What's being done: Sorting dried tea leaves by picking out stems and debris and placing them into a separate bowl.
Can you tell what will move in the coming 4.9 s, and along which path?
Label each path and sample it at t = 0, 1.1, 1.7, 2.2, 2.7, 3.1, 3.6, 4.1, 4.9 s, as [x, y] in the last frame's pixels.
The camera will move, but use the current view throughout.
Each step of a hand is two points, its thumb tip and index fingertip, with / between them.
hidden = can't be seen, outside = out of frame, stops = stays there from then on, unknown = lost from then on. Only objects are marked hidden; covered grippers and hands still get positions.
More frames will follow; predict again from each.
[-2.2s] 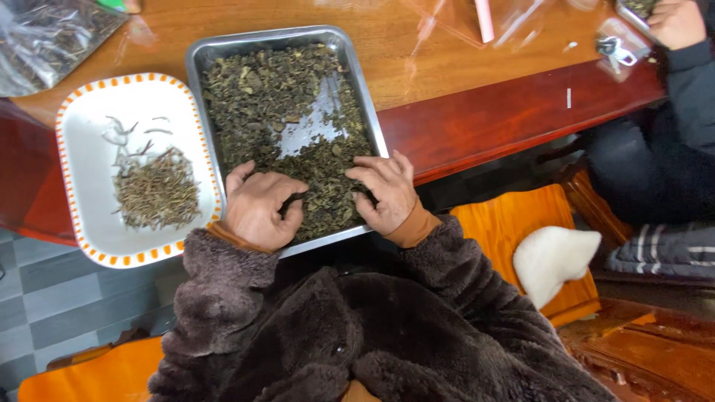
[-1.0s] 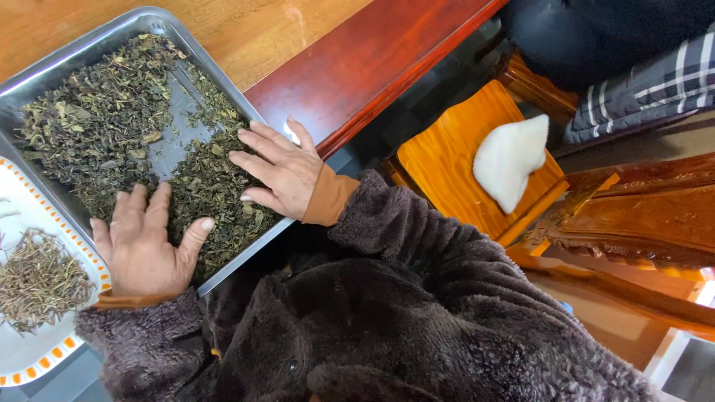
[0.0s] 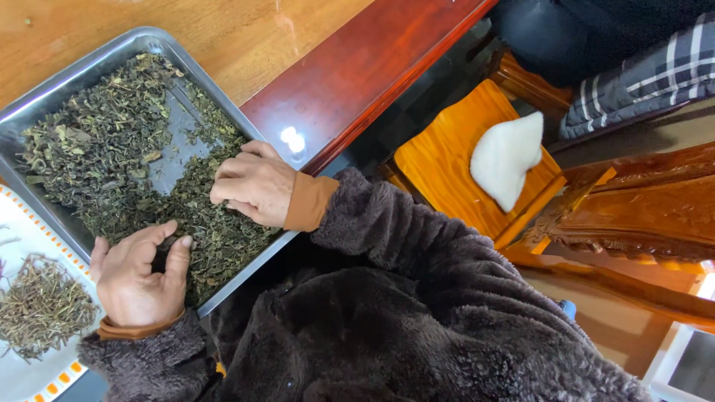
left hand: [187, 237]/[175, 228] [143, 241]/[143, 234] [115, 252]/[123, 238] [112, 253]/[119, 239] [111, 259]/[97, 238] [114, 258]/[102, 239] [109, 263]/[99, 243] [113, 260]/[105, 242] [117, 260]/[108, 240]
right hand: [229, 194]/[222, 204] [243, 195]/[244, 191] [213, 226]/[200, 221] [244, 197]/[236, 193] [184, 145]/[203, 157] [175, 129]/[125, 125] [189, 122]/[203, 133] [139, 134]/[124, 138] [143, 151]/[140, 156]

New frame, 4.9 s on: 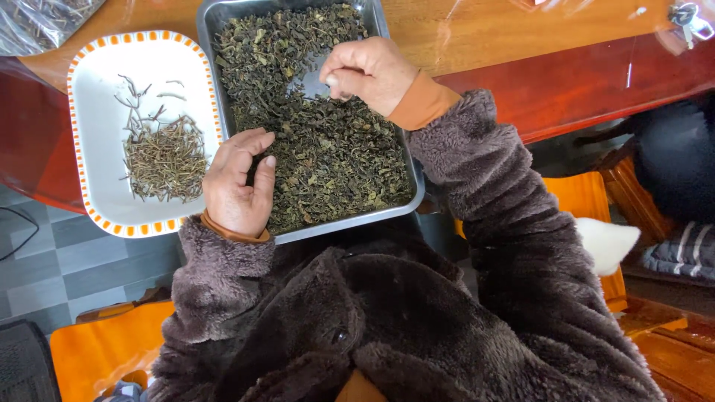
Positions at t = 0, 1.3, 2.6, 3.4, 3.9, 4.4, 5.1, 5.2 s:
left hand: [266, 155]/[270, 136] [241, 160]/[208, 117] [247, 170]/[250, 151] [257, 173]/[259, 153] [260, 175]/[262, 155] [261, 175]/[264, 155] [266, 171]/[269, 153] [275, 165]/[276, 152]
right hand: [327, 80]/[322, 83] [324, 110]/[267, 89] [320, 84]/[311, 88] [309, 89]/[301, 90] [317, 84]/[307, 90] [309, 86]/[301, 86] [311, 117]/[318, 117] [311, 138]/[319, 135]

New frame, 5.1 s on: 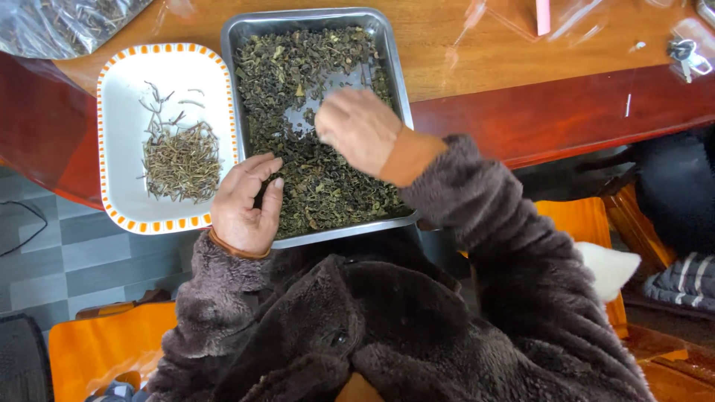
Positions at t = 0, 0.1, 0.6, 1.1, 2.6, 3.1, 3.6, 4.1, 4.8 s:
left hand: [275, 177]/[279, 160] [284, 172]/[286, 160] [327, 185]/[319, 179] [318, 184]/[313, 189] [272, 128]/[283, 92] [269, 209]/[284, 198] [275, 214]/[291, 206] [275, 215]/[292, 212] [275, 211]/[291, 206]
right hand: [321, 130]/[327, 130] [320, 149]/[327, 147] [328, 180]/[334, 177] [324, 182]/[330, 184] [379, 159]/[373, 157] [348, 135]/[340, 136] [295, 172]/[289, 172] [330, 137]/[331, 139] [309, 149]/[316, 156]

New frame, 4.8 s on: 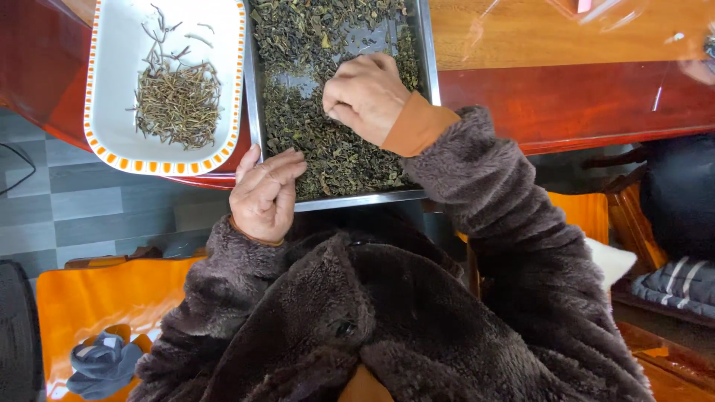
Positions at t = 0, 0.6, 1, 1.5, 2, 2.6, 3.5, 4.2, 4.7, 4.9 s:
small dried tea stem: hidden hidden hidden [322, 73] [335, 119] hidden hidden hidden hidden hidden
left hand: [289, 171]/[306, 168] [295, 172]/[306, 167] [295, 174]/[306, 167] [293, 170]/[302, 164] [337, 119]/[330, 121] [215, 99]/[218, 101] [224, 116]/[229, 121] [285, 157]/[296, 158] stops
right hand: [328, 109]/[335, 117] [344, 89]/[344, 100] [334, 87]/[322, 87] [326, 80]/[335, 84] [332, 122]/[341, 119] [394, 92]/[395, 103] [353, 77]/[328, 86] [357, 109]/[355, 104] [371, 85]/[362, 90] [379, 87]/[341, 66]

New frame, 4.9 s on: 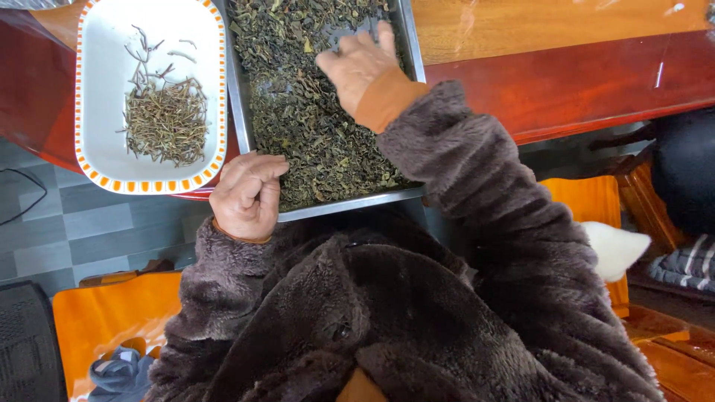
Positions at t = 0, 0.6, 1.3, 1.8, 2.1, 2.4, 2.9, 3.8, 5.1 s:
thin brown tea stem: hidden hidden hidden [340, 137] [334, 139] [327, 144] [315, 142] hidden hidden
left hand: [272, 170]/[284, 169] [272, 170]/[283, 168] [273, 170]/[286, 169] [278, 156]/[288, 155] [314, 151]/[311, 142] [321, 150]/[315, 142] [306, 144]/[306, 142] [175, 135]/[172, 126] [300, 171]/[302, 168]
right hand: [365, 88]/[325, 69] [370, 90]/[359, 101] [351, 136]/[345, 132] [349, 135]/[348, 135] [350, 134]/[344, 134] [344, 138]/[339, 141] [363, 139]/[349, 123] [333, 106]/[337, 115] [346, 76]/[344, 82]

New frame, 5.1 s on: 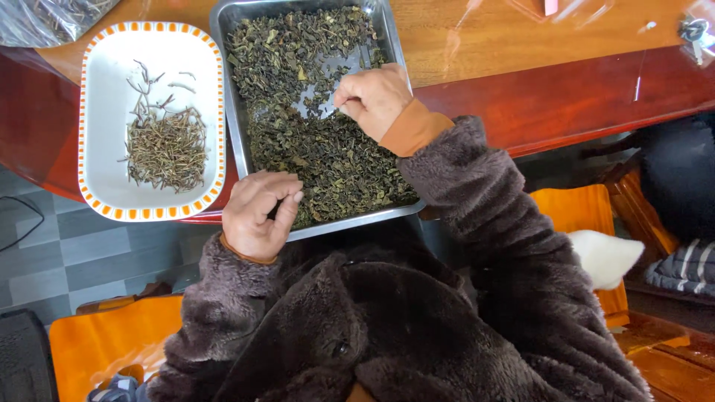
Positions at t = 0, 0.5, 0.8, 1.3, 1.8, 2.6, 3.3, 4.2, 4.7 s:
right hand: [340, 101]/[337, 106] [307, 115]/[301, 128] [353, 125]/[332, 130] [357, 113]/[350, 110] [370, 81]/[362, 86] [364, 113]/[362, 118] [356, 140]/[355, 142] [369, 116]/[367, 124] [362, 120]/[369, 129]

